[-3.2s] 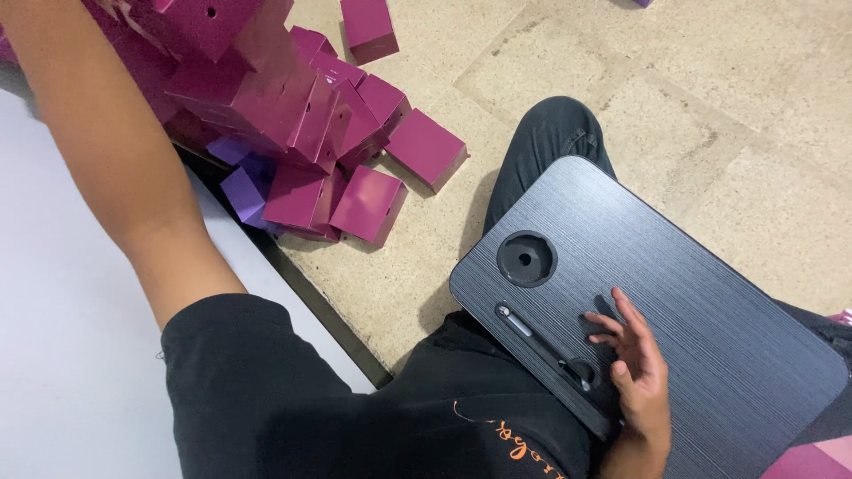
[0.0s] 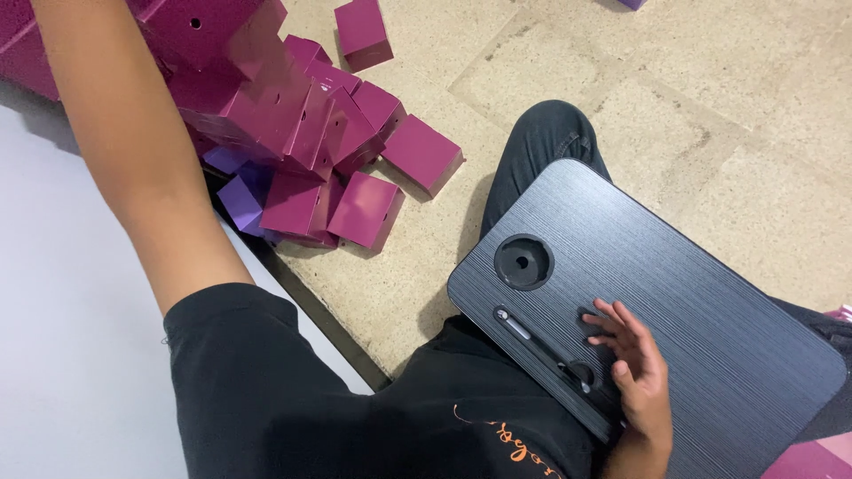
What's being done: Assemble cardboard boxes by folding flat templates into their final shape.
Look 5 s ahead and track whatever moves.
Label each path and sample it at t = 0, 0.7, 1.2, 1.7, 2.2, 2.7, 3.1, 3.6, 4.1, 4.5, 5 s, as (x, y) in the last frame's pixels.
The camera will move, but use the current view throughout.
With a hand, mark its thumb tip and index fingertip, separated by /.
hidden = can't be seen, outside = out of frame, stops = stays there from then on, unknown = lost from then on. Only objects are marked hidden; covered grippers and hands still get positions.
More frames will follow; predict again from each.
flat magenta box template with grey inside: (815, 462) (815, 462) (815, 462) (815, 462) (815, 462) (815, 462) (815, 462) (815, 462) (815, 462) (815, 462) outside
right hand: (617, 362)/(615, 306) (617, 361)/(615, 306) (617, 361)/(616, 308) (626, 349)/(625, 303) (670, 360)/(653, 305) (661, 343)/(649, 297) (672, 345)/(661, 299) outside (756, 444)/(808, 435) (733, 421)/(770, 424) (770, 432)/(773, 431)

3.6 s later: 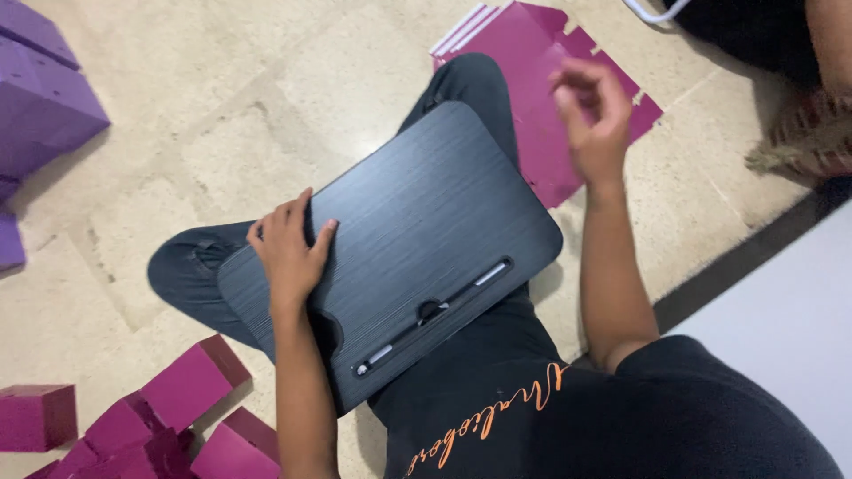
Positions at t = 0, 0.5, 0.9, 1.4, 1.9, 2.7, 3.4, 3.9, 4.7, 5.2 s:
flat magenta box template with grey inside: (559, 106) (559, 106) (559, 106) (564, 96) (542, 54) (345, 240) (377, 247) (386, 251) (349, 252) (338, 254)
left hand: (332, 221)/(308, 192) (333, 221)/(308, 194) (333, 223)/(308, 195) (332, 223)/(308, 195) (330, 228)/(305, 197) (315, 230)/(293, 211) (246, 241)/(181, 210) (287, 276)/(252, 253) (364, 256)/(307, 217) (381, 254)/(356, 213)
right hand: (547, 92)/(549, 71) (516, 167)/(511, 130) (495, 180)/(501, 152) (512, 146)/(514, 141) (557, 80)/(548, 87) (482, 180)/(484, 197) (420, 132)/(410, 122) (413, 146)/(409, 147) (413, 152)/(405, 152) (411, 160)/(398, 142)

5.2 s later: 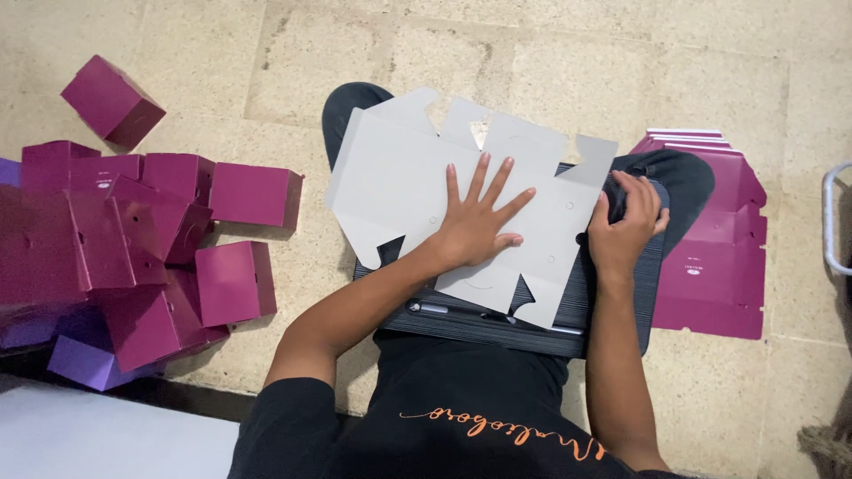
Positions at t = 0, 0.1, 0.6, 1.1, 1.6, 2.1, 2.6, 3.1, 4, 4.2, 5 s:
flat magenta box template with grey inside: (469, 206) (468, 205) (456, 195) (444, 193) (447, 189) stops
left hand: (522, 238)/(531, 193) (523, 238)/(531, 192) (541, 230)/(529, 192) (533, 221)/(519, 194) (520, 218)/(524, 167) (511, 223)/(533, 189) (531, 253)/(534, 185) (521, 266)/(532, 188) (526, 258)/(532, 188) stops
right hand: (604, 195)/(613, 174) (603, 194)/(609, 176) (561, 211)/(570, 191) (528, 226)/(541, 194) (520, 234)/(529, 201) (520, 242)/(524, 212) (528, 241)/(524, 211) (524, 239)/(525, 214) (519, 251)/(523, 213) (518, 252)/(523, 213) (529, 230)/(527, 215)

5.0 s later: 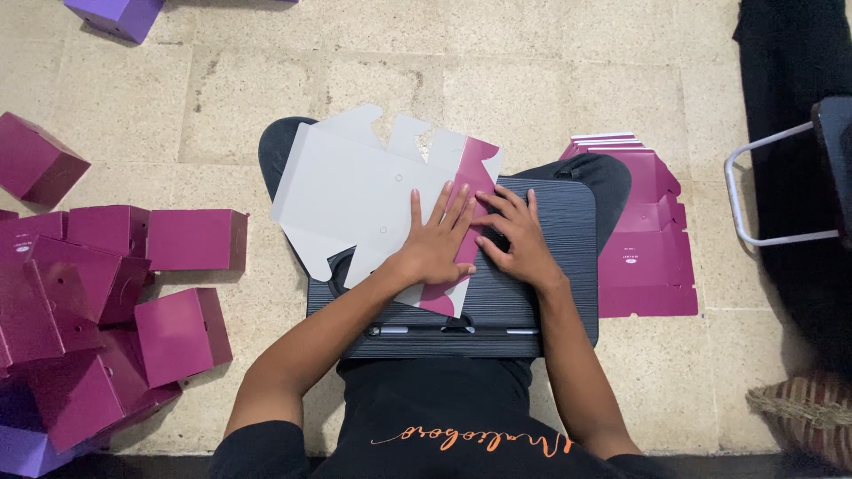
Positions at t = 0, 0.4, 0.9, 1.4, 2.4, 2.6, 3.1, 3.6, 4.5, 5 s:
flat magenta box template with grey inside: (391, 206) (392, 205) (394, 207) (394, 221) (394, 235) (392, 234) (398, 216) (406, 186) (412, 181) (407, 197)
left hand: (477, 269)/(473, 200) (477, 268)/(472, 200) (476, 271)/(470, 206) (473, 286)/(469, 222) (471, 305)/(471, 245) (468, 303)/(470, 255) (465, 293)/(472, 249) (476, 258)/(474, 210) (480, 252)/(475, 206) (462, 288)/(466, 240)
right hand: (476, 240)/(472, 226) (469, 256)/(470, 226) (472, 245)/(473, 230) (477, 236)/(475, 222) (493, 210)/(486, 195) (494, 209)/(488, 195) (492, 213)/(490, 194) (484, 224)/(493, 180) (491, 217)/(504, 171) (499, 211)/(512, 168)

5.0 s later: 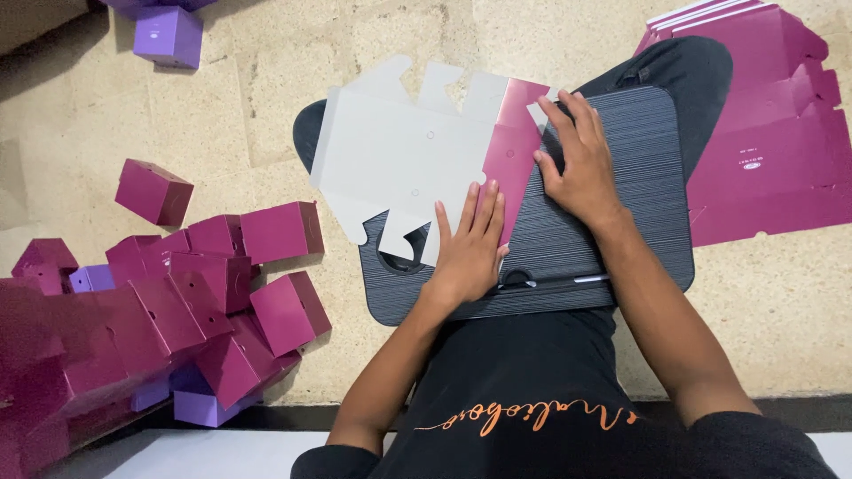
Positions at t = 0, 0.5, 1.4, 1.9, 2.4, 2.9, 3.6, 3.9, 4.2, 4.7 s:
flat magenta box template with grey inside: (429, 162) (428, 161) (430, 171) (436, 135) (441, 131) (435, 152) (441, 159) (444, 164) (474, 169) (474, 173)
left hand: (507, 246)/(503, 194) (514, 250)/(508, 189) (500, 255)/(508, 211) (527, 224)/(513, 172) (508, 225)/(513, 174) (502, 244)/(507, 194) (499, 256)/(514, 192) (474, 245)/(500, 174) (450, 220)/(469, 160) (475, 221)/(458, 173)
right hand: (537, 153)/(540, 100) (540, 148)/(540, 105) (541, 147)/(541, 108) (523, 170)/(526, 121) (529, 160)/(527, 123) (533, 154)/(532, 119) (549, 143)/(556, 105) (570, 151)/(600, 80) (530, 163)/(556, 98) (511, 179)/(522, 133)

